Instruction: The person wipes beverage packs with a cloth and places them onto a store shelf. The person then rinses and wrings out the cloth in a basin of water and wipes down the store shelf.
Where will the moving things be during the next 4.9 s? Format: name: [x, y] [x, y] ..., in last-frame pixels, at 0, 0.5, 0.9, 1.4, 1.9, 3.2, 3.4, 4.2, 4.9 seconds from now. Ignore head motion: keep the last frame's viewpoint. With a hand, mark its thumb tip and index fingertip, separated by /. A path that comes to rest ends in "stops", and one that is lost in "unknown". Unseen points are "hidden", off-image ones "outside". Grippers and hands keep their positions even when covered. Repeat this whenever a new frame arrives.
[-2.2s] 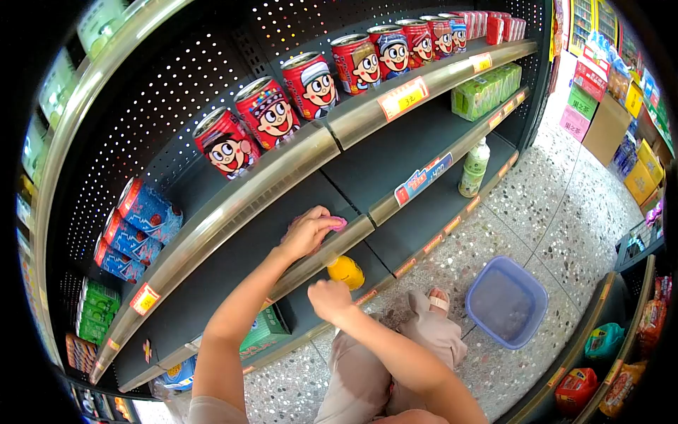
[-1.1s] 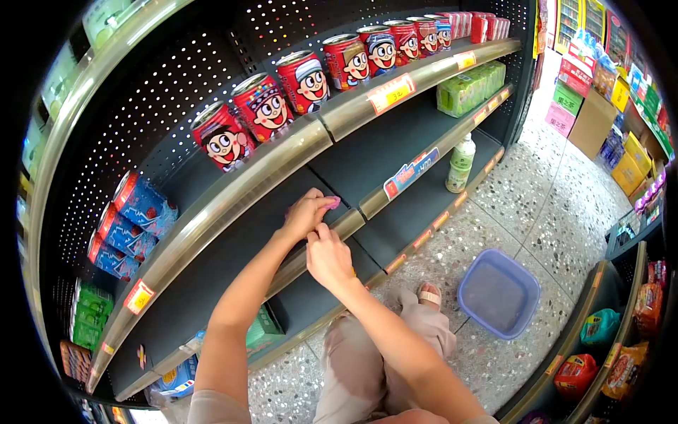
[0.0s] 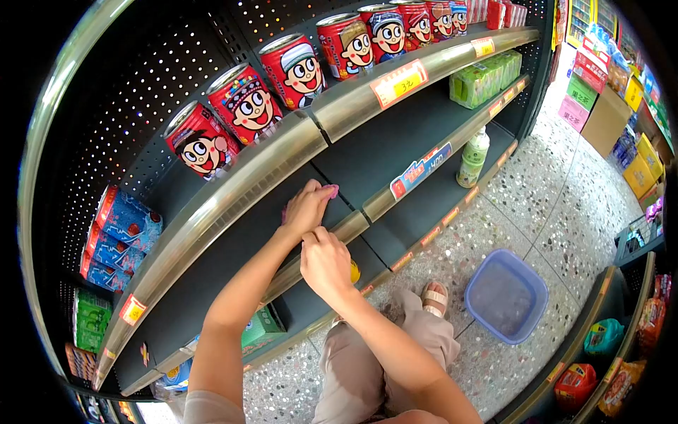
pink cleaning cloth: [326, 194] [323, 198] [314, 220] [320, 205] [324, 190] [308, 213] [310, 205] [313, 201] [307, 209]
left hand: [329, 197]/[334, 192] [332, 200]/[334, 196] [320, 226]/[323, 216] [320, 209]/[325, 200] [322, 192]/[329, 185] [317, 199]/[322, 192] [318, 191]/[323, 185] [317, 199]/[320, 194] [312, 197]/[316, 193]
right hand: [308, 247]/[309, 243] [312, 239]/[313, 241] [320, 246]/[323, 248] [311, 247]/[314, 249] [307, 240]/[311, 240] [297, 254]/[297, 250] [292, 253]/[293, 251] [301, 251]/[299, 249] [293, 268]/[293, 265]

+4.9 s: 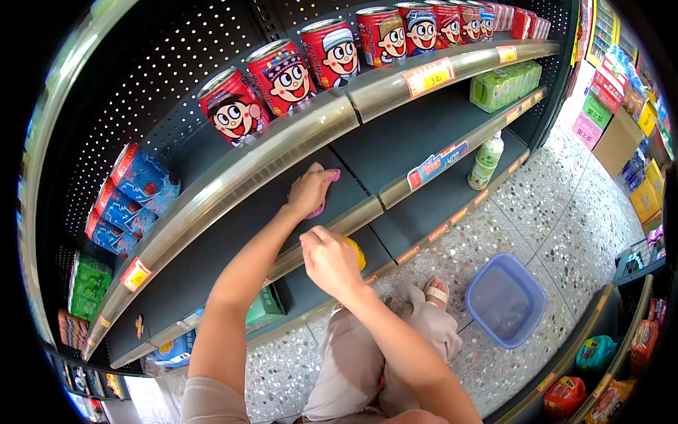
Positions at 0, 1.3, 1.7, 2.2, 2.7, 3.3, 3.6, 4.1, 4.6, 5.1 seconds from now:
pink cleaning cloth: [323, 191] [323, 195] [322, 191] [322, 180] [324, 172] [323, 190] [321, 185] [322, 175] stops
left hand: [330, 180]/[334, 176] [330, 190]/[335, 184] [328, 185]/[332, 180] [327, 165]/[330, 159] [330, 159]/[334, 153] [330, 185]/[334, 180] [326, 177]/[330, 172] [324, 152]/[326, 147] [320, 141]/[312, 132] [329, 165]/[335, 159]

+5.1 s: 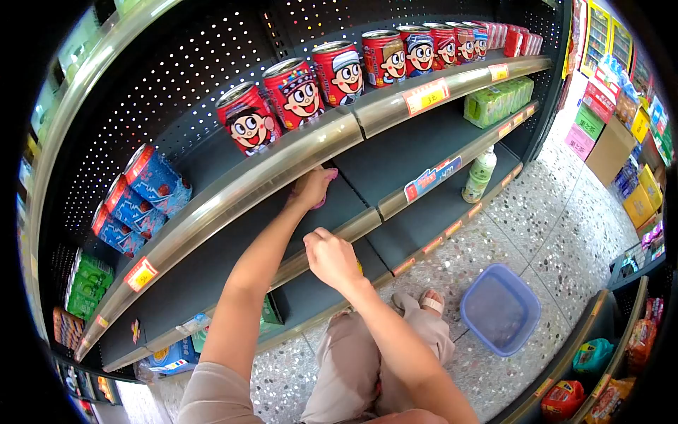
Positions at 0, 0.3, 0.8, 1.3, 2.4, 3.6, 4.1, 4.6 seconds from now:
pink cleaning cloth: [324, 187] [320, 203] [316, 191] hidden [313, 195] [320, 245] [357, 262] [355, 272]
left hand: [330, 178]/[335, 172] [326, 198]/[333, 190] [321, 173]/[322, 168] [319, 156]/[313, 147] [320, 184]/[324, 178] [296, 220]/[309, 207] [335, 243]/[340, 239] [312, 261]/[321, 256]
right hand: [311, 245]/[314, 247] [310, 249]/[311, 249] [311, 252]/[312, 253] [307, 250]/[310, 250] [311, 252]/[313, 253] [338, 240]/[338, 240] [362, 250]/[354, 240] [353, 255]/[346, 235]

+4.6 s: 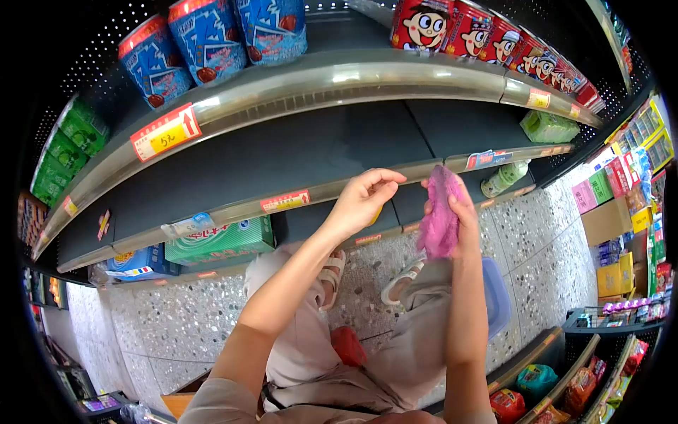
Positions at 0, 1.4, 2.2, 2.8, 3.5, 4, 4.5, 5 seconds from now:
pink cleaning cloth: [441, 212] [378, 139] [413, 51] [409, 49] [403, 70] hidden hidden hidden
left hand: [396, 186]/[403, 185] [379, 116]/[380, 120] [404, 53]/[421, 45] [397, 51]/[414, 42] [389, 67]/[406, 61] [407, 60]/[411, 51] [385, 89]/[398, 81] [384, 64]/[399, 54]
right hand: [451, 195]/[441, 174] [400, 119]/[400, 108] [426, 151]/[433, 141] [423, 150]/[428, 140] [427, 128]/[429, 121] [413, 138]/[415, 135] stops

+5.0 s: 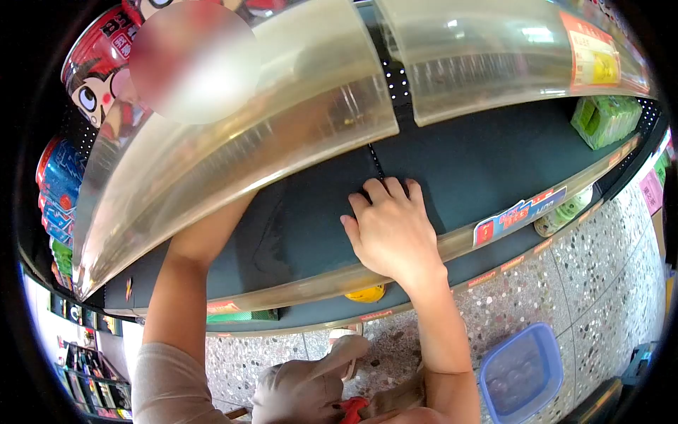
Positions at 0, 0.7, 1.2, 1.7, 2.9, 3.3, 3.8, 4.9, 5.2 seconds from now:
left hand: [321, 96]/[336, 73] [341, 134]/[356, 116] [339, 130]/[357, 114] [346, 133]/[362, 119] [294, 124]/[303, 107] [245, 118]/[252, 97] [273, 93]/[279, 73] [313, 109]/[331, 90] [316, 125]/[338, 108]

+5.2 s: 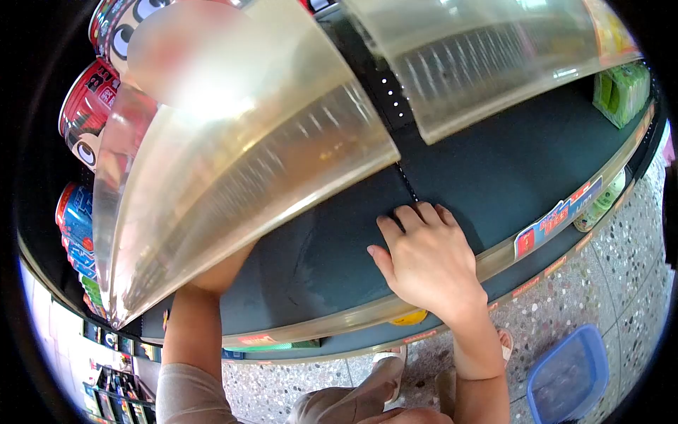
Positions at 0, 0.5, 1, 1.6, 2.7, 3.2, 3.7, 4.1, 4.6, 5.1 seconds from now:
pink cleaning cloth: hidden hidden [327, 176] hidden [281, 252] [256, 415] outside outside [274, 395] [358, 328]
left hand: [337, 149]/[357, 128] [337, 167]/[360, 151] [317, 177]/[339, 163] [262, 114]/[279, 88] [280, 206]/[284, 185] [217, 397]/[245, 379] [207, 415]/[219, 408] [213, 420]/[222, 414] [279, 421]/[274, 404] [217, 344]/[215, 334]
right hand: [377, 249]/[394, 235] [377, 250]/[394, 234] [378, 251]/[395, 236] [376, 247]/[394, 232] [380, 244]/[395, 229] [259, 413]/[255, 383] outside/[255, 421] outside/[250, 419] [275, 384]/[277, 372] [348, 318]/[352, 303]

